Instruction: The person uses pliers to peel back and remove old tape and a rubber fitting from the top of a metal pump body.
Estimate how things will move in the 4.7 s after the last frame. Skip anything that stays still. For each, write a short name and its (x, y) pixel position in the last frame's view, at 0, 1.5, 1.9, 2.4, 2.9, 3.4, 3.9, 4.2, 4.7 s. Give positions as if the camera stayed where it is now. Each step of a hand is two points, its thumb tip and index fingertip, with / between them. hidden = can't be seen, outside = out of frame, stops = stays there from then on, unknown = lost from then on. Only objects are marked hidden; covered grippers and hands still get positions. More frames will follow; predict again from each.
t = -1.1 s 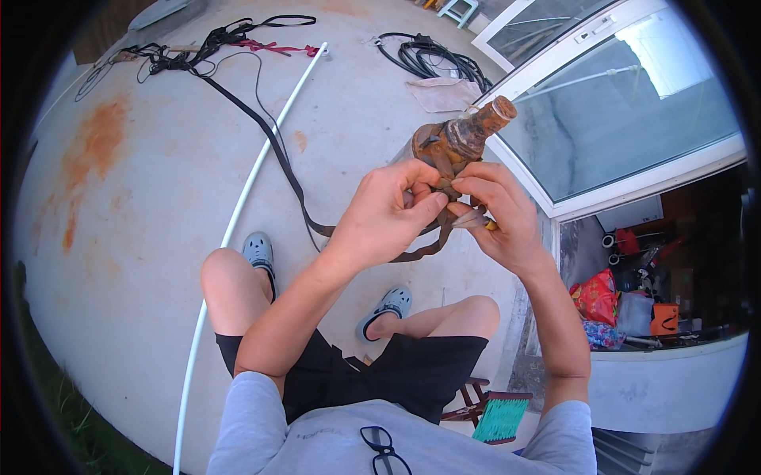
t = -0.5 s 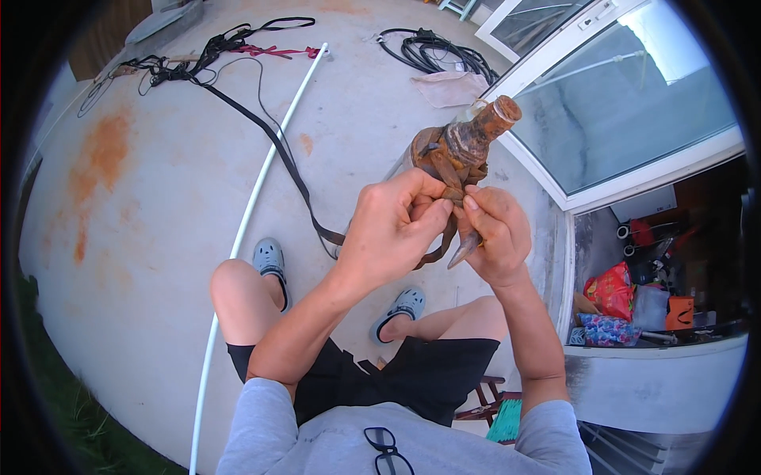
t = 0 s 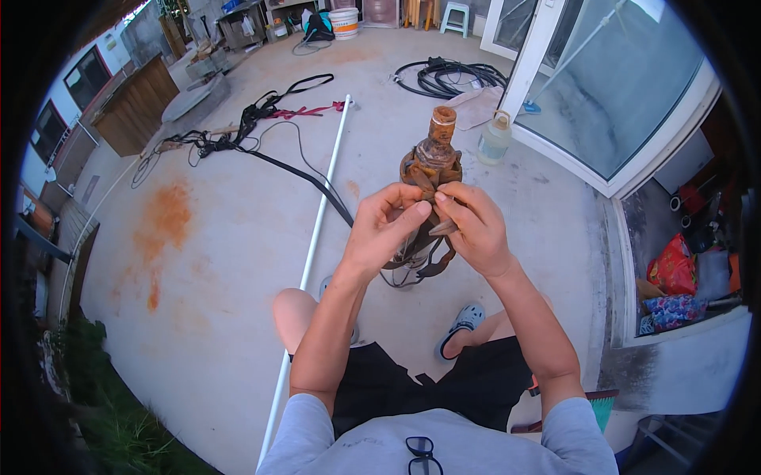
yellow-handled needle-nose pliers: (447, 227) (479, 158) (449, 121) (346, 73) (380, 33) (374, 11) outside outside (360, 29)
long black strap with rust-stained end: (427, 194) (416, 226) (440, 237) (359, 186) (430, 224) stops
left hand: (428, 202)/(426, 200) (444, 248)/(433, 250) (467, 232)/(445, 247) (376, 157)/(391, 179) (393, 26)/(425, 25) (394, 14)/(429, 5) (374, 5)/outside (380, 0)/outside (379, 39)/(418, 30)
right hand: (444, 212)/(442, 199) (498, 172)/(467, 164) (462, 116)/(422, 126) (379, 70)/(331, 105) (432, 36)/(390, 74) (424, 13)/(394, 58) outside/(399, 33) outside/(409, 33) (397, 20)/(389, 72)

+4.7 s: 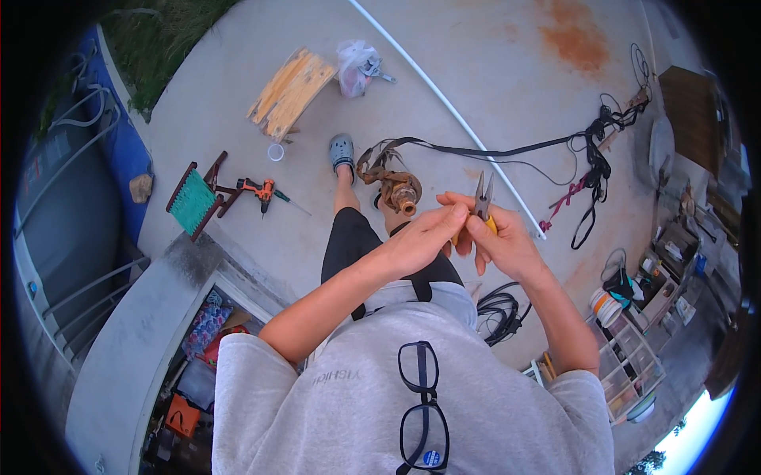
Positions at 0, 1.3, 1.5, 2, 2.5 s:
yellow-handled needle-nose pliers: (482, 209) (418, 158) (414, 158) (410, 160) (410, 162)
long black strap with rust-stained end: (375, 170) (384, 170) (385, 169) (388, 165) (392, 164)
left hand: (457, 202)/(459, 238) (388, 175)/(383, 171) (388, 173)/(383, 169) (390, 169)/(381, 168) (395, 170)/(387, 169)
right hand: (464, 225)/(448, 200) (434, 160)/(415, 139) (434, 159)/(410, 138) (425, 159)/(413, 136) (430, 160)/(426, 151)

